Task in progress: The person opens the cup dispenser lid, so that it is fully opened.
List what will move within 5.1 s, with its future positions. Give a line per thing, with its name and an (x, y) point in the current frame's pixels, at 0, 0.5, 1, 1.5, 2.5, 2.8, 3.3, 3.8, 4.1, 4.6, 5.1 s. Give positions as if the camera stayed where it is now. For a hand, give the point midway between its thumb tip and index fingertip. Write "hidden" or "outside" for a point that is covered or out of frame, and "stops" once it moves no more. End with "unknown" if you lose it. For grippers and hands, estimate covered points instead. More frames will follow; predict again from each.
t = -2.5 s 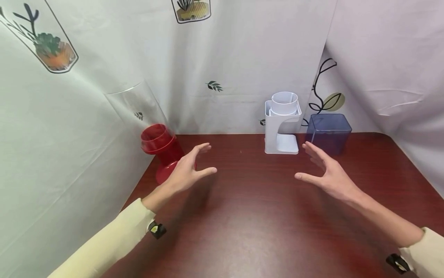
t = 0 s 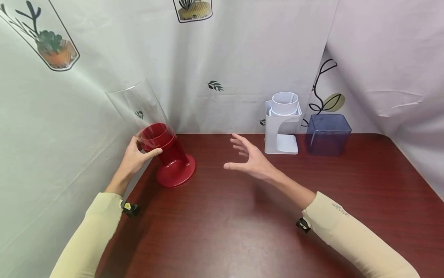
red cup dispenser base: (168, 154) (170, 156) (181, 158) (194, 164) (208, 174) (208, 174) (208, 174) (209, 173) (209, 173) (208, 174) (207, 177)
clear cylindrical dispenser lid: (140, 113) (143, 114) (153, 114) (171, 116) (187, 121) stops
left hand: (146, 140) (150, 141) (162, 144) (177, 149) (192, 156) (192, 156) (189, 155) (193, 153) (195, 155) stops
right hand: (225, 149) (220, 146) (215, 142) (208, 140) (193, 134) (192, 135) (192, 135) (191, 136) (192, 136) stops

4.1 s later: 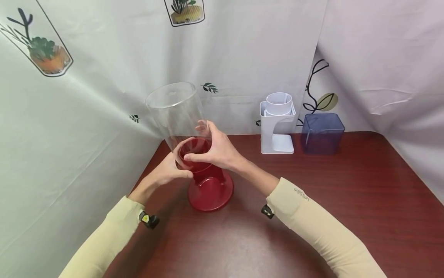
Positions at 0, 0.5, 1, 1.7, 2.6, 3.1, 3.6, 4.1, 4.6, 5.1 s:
red cup dispenser base: (205, 175) (204, 175) (203, 179) (201, 183) (203, 178) (204, 177) (204, 177) (204, 178) (204, 180) (204, 184)

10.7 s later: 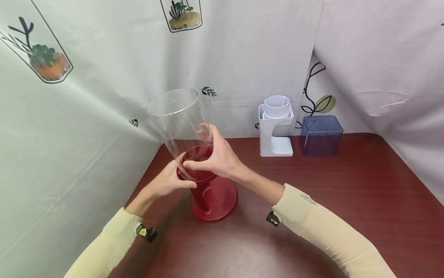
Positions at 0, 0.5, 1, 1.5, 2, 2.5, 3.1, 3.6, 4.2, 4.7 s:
clear cylindrical dispenser lid: (183, 131) (183, 132) (186, 130) (185, 130) (184, 130) (187, 129) (187, 128) (188, 127) (194, 125) (195, 122)
right hand: (189, 143) (189, 142) (190, 140) (190, 141) (190, 141) (191, 140) (191, 140) (191, 138) (195, 133) (197, 131)

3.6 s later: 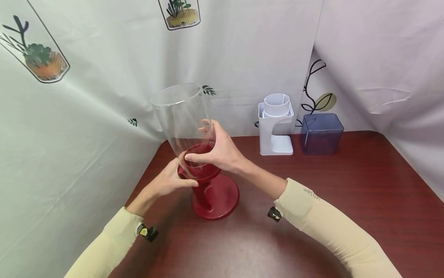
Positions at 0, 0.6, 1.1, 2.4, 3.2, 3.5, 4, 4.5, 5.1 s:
clear cylindrical dispenser lid: (187, 127) (192, 125) (193, 121) (204, 122) (218, 123) (224, 123) (233, 124) (244, 125) (253, 132)
right hand: (190, 137) (193, 132) (195, 130) (205, 132) (216, 133) (221, 134) (229, 135) (238, 135) (248, 141)

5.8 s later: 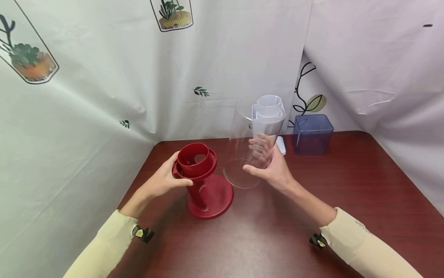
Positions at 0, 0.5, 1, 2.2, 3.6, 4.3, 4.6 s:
red cup dispenser base: (202, 181) hidden hidden (197, 171) (196, 168) (193, 161) (192, 157)
clear cylindrical dispenser lid: (253, 144) (248, 151) (241, 155) (236, 154) (235, 151) (231, 147) (229, 143)
right hand: (249, 151) (245, 158) (241, 162) (237, 160) (235, 139) (231, 135) (229, 132)

